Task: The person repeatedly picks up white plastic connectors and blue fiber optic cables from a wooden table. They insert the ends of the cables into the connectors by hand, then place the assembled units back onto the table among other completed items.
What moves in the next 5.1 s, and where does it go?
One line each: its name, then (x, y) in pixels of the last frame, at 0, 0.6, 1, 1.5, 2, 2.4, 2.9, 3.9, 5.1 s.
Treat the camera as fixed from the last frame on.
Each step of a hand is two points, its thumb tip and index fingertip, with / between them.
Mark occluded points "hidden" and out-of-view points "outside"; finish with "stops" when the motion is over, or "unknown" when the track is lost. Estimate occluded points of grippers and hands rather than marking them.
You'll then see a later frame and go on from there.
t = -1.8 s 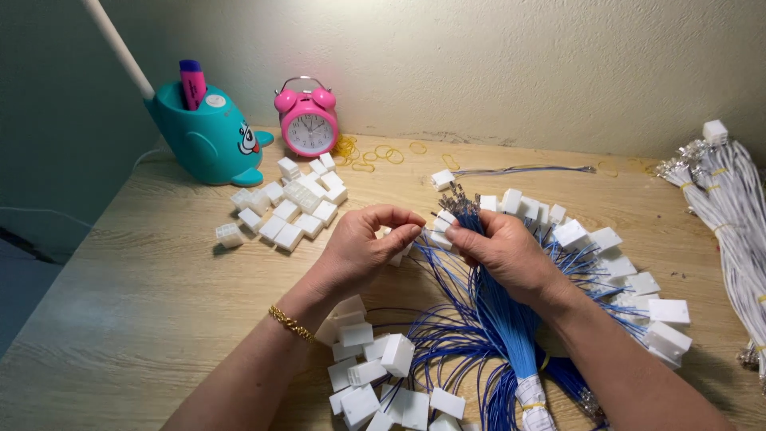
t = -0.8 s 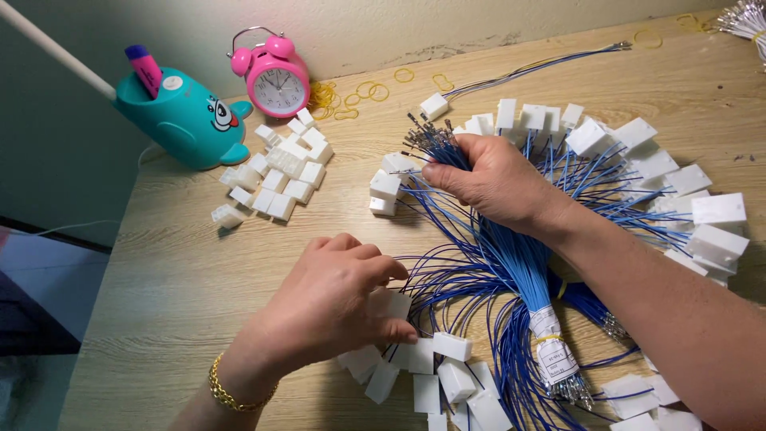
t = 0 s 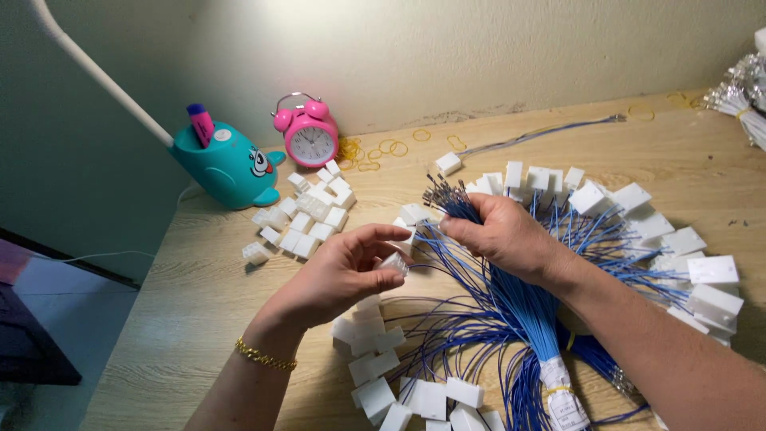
bundle of light blue wires with metal terminals: (512, 287) (499, 277) (498, 279) (507, 275) (506, 278) (511, 284) (508, 290) (501, 290) (502, 291)
white plastic connector: (395, 265) (395, 243) (393, 240) (407, 238) (403, 240) (404, 241) (407, 239) hidden hidden
left hand: (406, 280)/(410, 235) (388, 253)/(400, 228) (380, 226)/(399, 220) (403, 249)/(401, 208) (406, 257)/(401, 214) (405, 261)/(398, 219) (410, 259)/(403, 222) (417, 231)/(415, 218) (414, 230)/(415, 226)
right hand: (440, 224)/(457, 233) (439, 226)/(454, 234) (438, 232)/(452, 240) (452, 228)/(463, 235) (447, 233)/(456, 236) (449, 235)/(455, 238) (444, 241)/(449, 242) (427, 229)/(433, 228) (439, 230)/(444, 233)

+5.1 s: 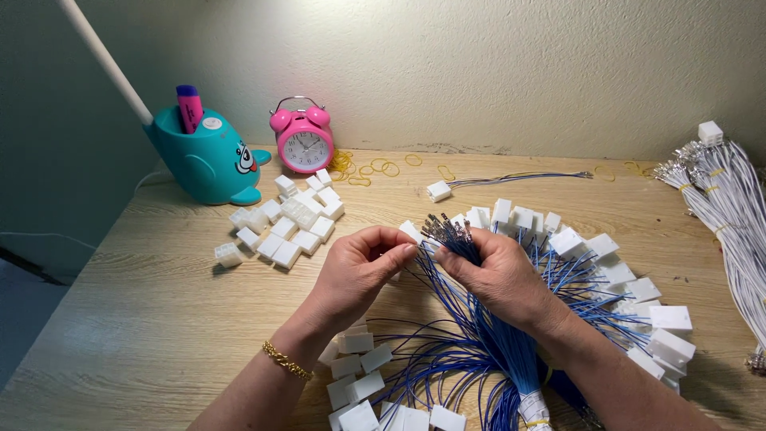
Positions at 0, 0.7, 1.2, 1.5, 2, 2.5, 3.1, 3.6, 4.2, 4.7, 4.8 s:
bundle of light blue wires with metal terminals: (496, 318) (501, 327) (506, 331) (510, 327) (502, 323) (493, 316) (497, 325) stops
white plastic connector: hidden (367, 350) (382, 365) (402, 329) (393, 273) (389, 270) (393, 271) (395, 267) (401, 270) stops
left hand: (417, 249)/(415, 245) (395, 366)/(388, 342) (408, 375)/(390, 361) (411, 335)/(404, 334) (386, 269)/(397, 259) (380, 261)/(394, 255) (382, 273)/(395, 257) (387, 274)/(396, 251) (390, 275)/(400, 253) stops
right hand: (439, 252)/(443, 255) (435, 256)/(448, 265) (436, 255)/(451, 265) (439, 254)/(442, 262) (437, 265)/(435, 265) (436, 267)/(435, 265) (436, 267)/(440, 272) stops

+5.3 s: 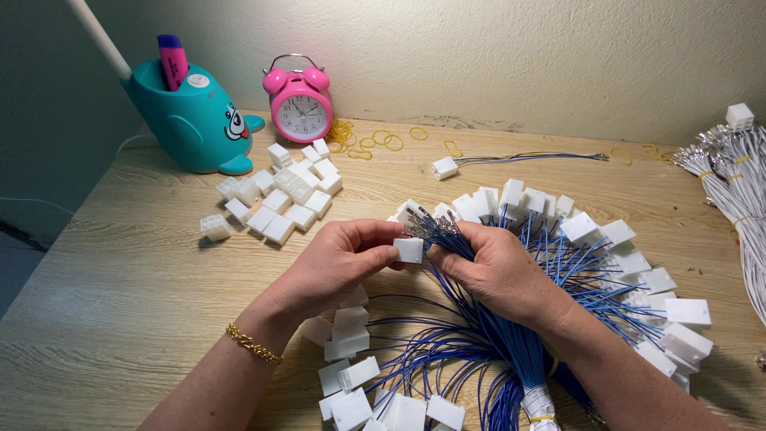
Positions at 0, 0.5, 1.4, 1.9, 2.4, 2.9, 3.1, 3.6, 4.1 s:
bundle of light blue wires with metal terminals: (503, 321) (504, 289) (501, 291) (503, 291) (506, 295) (510, 300) stops
white plastic connector: (408, 250) (436, 211) hidden hidden hidden hidden hidden hidden hidden
white plastic connector: hidden hidden hidden hidden hidden hidden (368, 271) (379, 279) (394, 237)
left hand: (400, 254)/(413, 231) (423, 213)/(439, 199) (433, 208)/(432, 203) (427, 210)/(426, 213) (422, 218)/(423, 229) (390, 260)/(381, 253) (385, 284)/(377, 265) (377, 286)/(389, 266) (391, 247)/(399, 228)
right hand: (428, 249)/(434, 255) (463, 221)/(460, 214) (447, 217)/(445, 242) (444, 217)/(443, 244) (436, 229)/(450, 237) (437, 236)/(453, 252) (436, 241)/(455, 256) (445, 243)/(452, 240) (447, 238)/(458, 241)

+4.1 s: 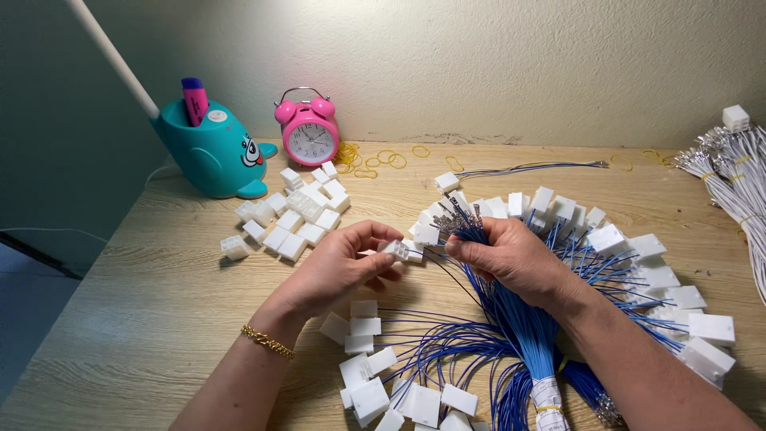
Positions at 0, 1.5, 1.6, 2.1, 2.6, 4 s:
white plastic connector: (397, 250) (417, 246) (421, 249) (430, 215) hidden hidden
left hand: (394, 259)/(402, 242) (413, 260)/(417, 224) (421, 262)/(425, 225) (423, 224)/(435, 197) (445, 215)/(447, 202) (346, 309)/(374, 299)
right hand: (447, 249)/(458, 251) (449, 251)/(449, 252) (446, 255)/(446, 254) (461, 232)/(463, 235) (454, 235)/(460, 238) (453, 242)/(461, 250)

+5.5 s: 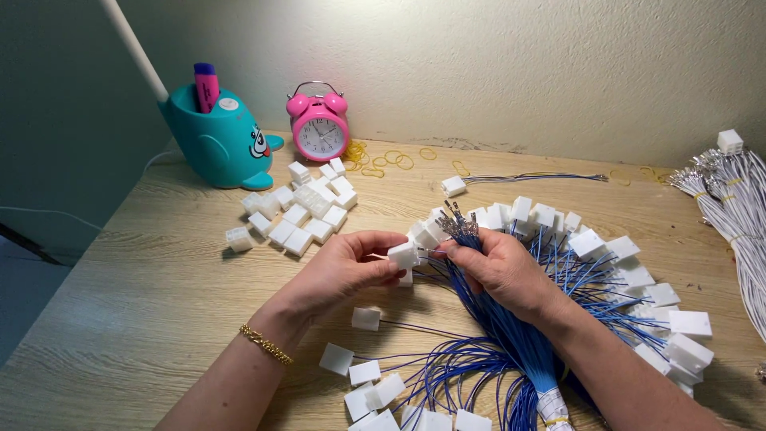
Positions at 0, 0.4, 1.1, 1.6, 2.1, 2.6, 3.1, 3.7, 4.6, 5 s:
bundle of light blue wires with metal terminals: (507, 314) (507, 319) (511, 319) (511, 321) (510, 320) (512, 323) (510, 328) (515, 334) (513, 306) (512, 314)
white plastic connector: (403, 255) (400, 256) (406, 253) (404, 258) (411, 256) (417, 254) (413, 256) (417, 260) (442, 227) hidden
left hand: (399, 269)/(406, 244) (406, 271)/(405, 248) (404, 264)/(409, 234) (411, 275)/(407, 242) (412, 274)/(411, 243) (420, 270)/(418, 240) (414, 272)/(414, 244) (424, 280)/(421, 253) (439, 238)/(446, 211) (446, 221)/(453, 212)
right hand: (447, 251)/(442, 254) (448, 256)/(439, 258) (448, 259)/(438, 258) (444, 259)/(444, 272) (437, 259)/(450, 279) (449, 248)/(458, 268) (446, 258)/(454, 267) (447, 259)/(460, 269) (462, 241)/(463, 247) (459, 243)/(462, 261)

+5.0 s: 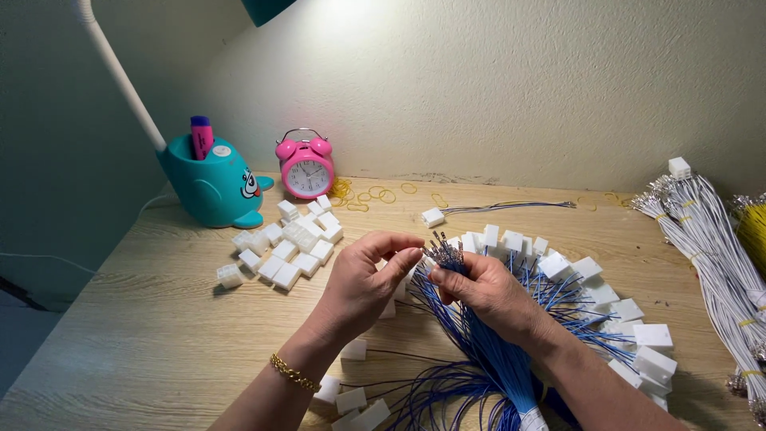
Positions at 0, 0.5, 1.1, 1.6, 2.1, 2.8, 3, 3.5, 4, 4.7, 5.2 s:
bundle of light blue wires with metal terminals: (485, 334) (485, 337) (486, 335) (492, 336) (489, 352) (489, 333) (489, 339) (486, 338) (488, 340) (486, 342) (481, 336)
white plastic connector: (353, 348) (353, 348) (353, 348) (353, 348) (353, 344) (393, 287) (390, 287) (391, 286) (395, 284) (403, 285) hidden
left hand: (419, 250)/(425, 241) (421, 255)/(430, 247) (411, 266)/(408, 250) (365, 317)/(370, 305) (352, 353)/(354, 334) (393, 303)/(393, 279) (397, 301)/(393, 278) (389, 287)/(392, 265) (386, 283)/(393, 267) (396, 283)/(399, 269) (406, 271)/(408, 255)
right hand: (433, 269)/(438, 286) (432, 273)/(443, 298) (428, 271)/(435, 282) (434, 270)/(439, 276) (418, 291)/(418, 301) (431, 267)/(431, 275) (424, 277)/(432, 290) (425, 282)/(441, 298) (424, 285)/(433, 295) (420, 289)/(430, 295) (415, 284)/(413, 285)

